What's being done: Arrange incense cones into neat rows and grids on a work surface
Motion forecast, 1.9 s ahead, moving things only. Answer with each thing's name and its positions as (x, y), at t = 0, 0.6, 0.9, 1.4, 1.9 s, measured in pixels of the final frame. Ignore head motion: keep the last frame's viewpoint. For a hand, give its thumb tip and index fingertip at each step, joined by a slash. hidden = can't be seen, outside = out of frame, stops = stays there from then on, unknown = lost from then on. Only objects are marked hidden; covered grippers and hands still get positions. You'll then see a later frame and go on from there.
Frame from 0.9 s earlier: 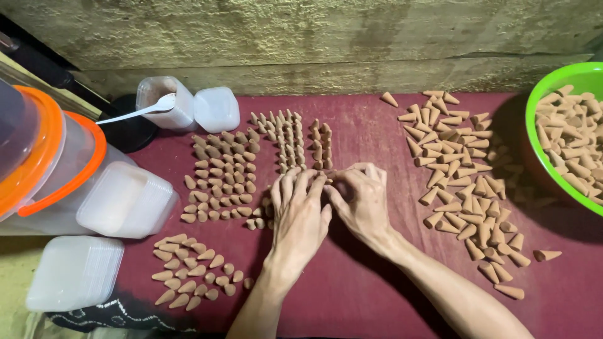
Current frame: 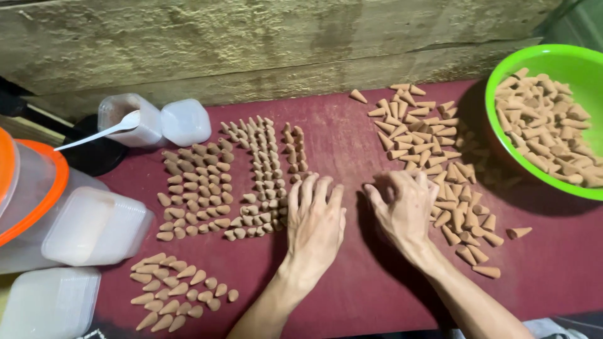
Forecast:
tan incense cone: hidden hidden hidden (342, 182) (309, 181)
left hand: (342, 212)/(340, 188) (401, 219)/(401, 196) (401, 210)/(401, 195) (345, 211)/(336, 187) (316, 210)/(304, 187)
right hand: (366, 192)/(373, 182) (410, 190)/(416, 184) (403, 187)/(406, 180) (339, 187)/(339, 178) (309, 187)/(309, 181)

